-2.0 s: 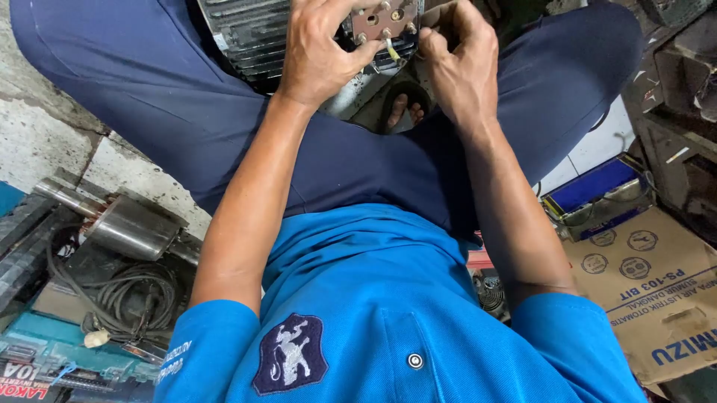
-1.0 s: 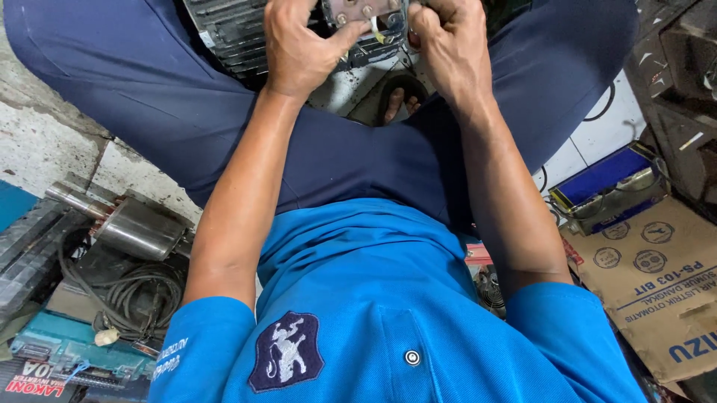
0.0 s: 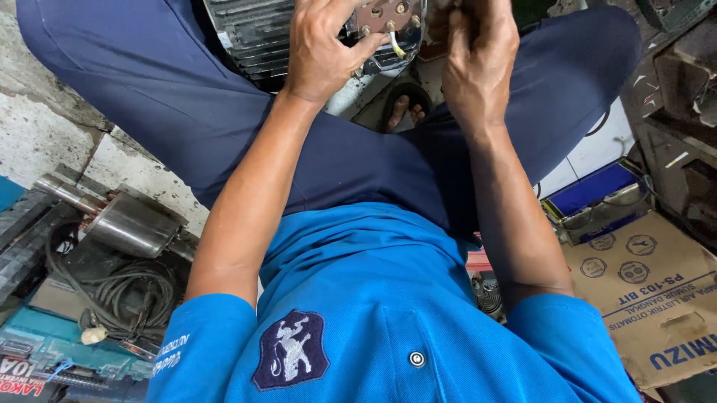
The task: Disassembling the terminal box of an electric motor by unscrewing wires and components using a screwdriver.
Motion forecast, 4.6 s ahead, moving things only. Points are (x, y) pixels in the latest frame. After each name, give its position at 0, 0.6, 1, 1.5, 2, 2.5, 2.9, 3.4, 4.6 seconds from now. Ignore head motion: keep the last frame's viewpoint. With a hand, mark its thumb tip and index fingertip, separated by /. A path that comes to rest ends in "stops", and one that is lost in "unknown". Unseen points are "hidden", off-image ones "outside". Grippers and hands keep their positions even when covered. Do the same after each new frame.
brown terminal block with brass studs: (387, 13) (380, 17) (367, 19) (370, 16) (371, 10) (389, 1) outside outside outside
left hand: (382, 32)/outside (384, 37)/outside (375, 37)/outside (371, 34)/outside (373, 36)/outside (391, 32)/outside (396, 18)/outside (374, 11)/outside outside
right hand: (458, 13)/outside (405, 20)/(401, 8) (375, 32)/(370, 19) (373, 27)/(368, 9) (377, 26)/(370, 9) (395, 34)/(391, 10) (390, 39)/(389, 11) unknown

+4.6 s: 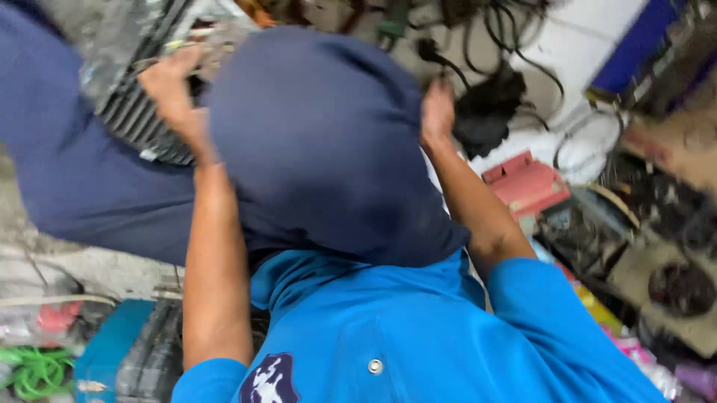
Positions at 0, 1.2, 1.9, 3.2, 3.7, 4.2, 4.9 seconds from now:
yellow-handled screwdriver: hidden (436, 43) (331, 70) (316, 90) (315, 98) (276, 104) (298, 94)
brown terminal block with brass studs: (222, 47) (290, 68) (284, 70) (280, 70) (280, 72) (270, 76) (279, 73)
left hand: (208, 76)/(204, 52) (300, 82)/(275, 65) (297, 78)/(267, 61) (297, 80)/(267, 62) (297, 80)/(267, 62) (284, 80)/(255, 74) (293, 79)/(262, 70)
right hand: (434, 92)/(436, 80) (454, 26)/(469, 8) (337, 77)/(357, 55) (329, 95)/(330, 91) (327, 108)/(329, 108) (279, 158)/(277, 159) (316, 131)/(305, 125)

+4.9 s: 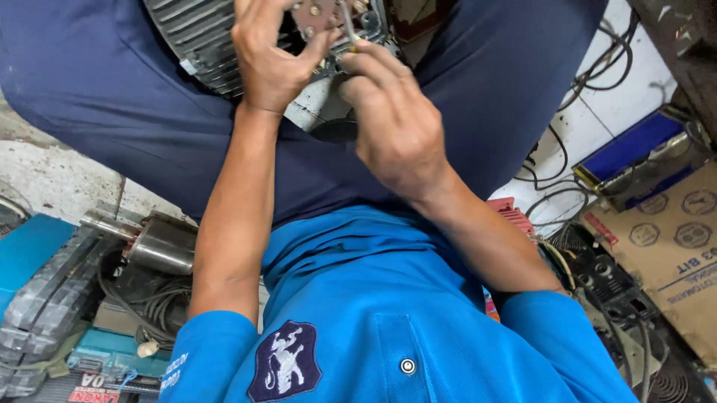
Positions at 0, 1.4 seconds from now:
yellow-handled screwdriver: (353, 43) (336, 59)
right hand: (349, 93)/(343, 80) (341, 101)/(339, 100)

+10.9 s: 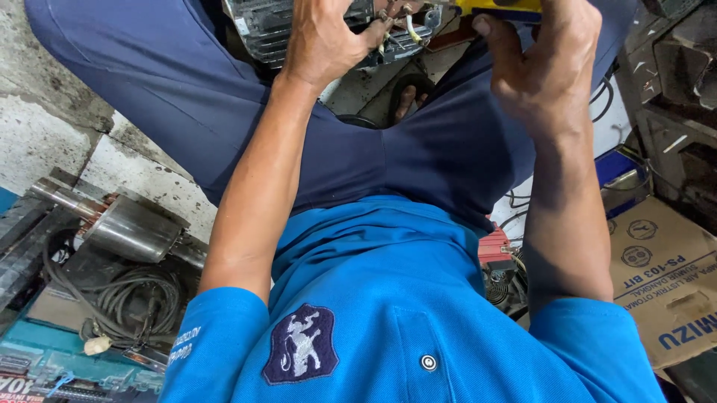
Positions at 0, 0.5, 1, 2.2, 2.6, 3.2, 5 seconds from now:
yellow-handled screwdriver: (476, 4) (476, 16) (415, 35) (426, 23) (427, 35) (429, 23) (508, 24)
right hand: (482, 22)/outside (486, 37)/(507, 10) (411, 85)/(409, 73) (428, 52)/(427, 36) (413, 56)/(429, 3) (421, 38)/outside (513, 16)/outside

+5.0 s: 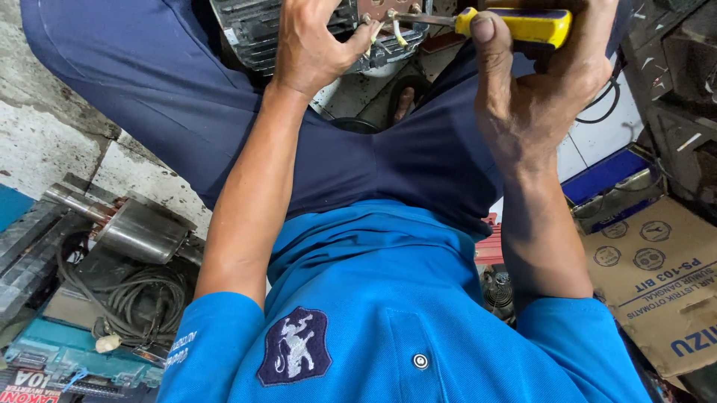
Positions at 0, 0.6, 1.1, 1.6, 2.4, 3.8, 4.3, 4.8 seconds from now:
yellow-handled screwdriver: (476, 23) (472, 26) (458, 30) (459, 30) (459, 31) (445, 30) (468, 22) (483, 19)
right hand: (482, 16)/outside (477, 18)/outside (458, 19)/(503, 8) (458, 22)/(503, 6) (459, 23)/(502, 8) (452, 22)/(497, 6) (477, 18)/outside (487, 20)/outside

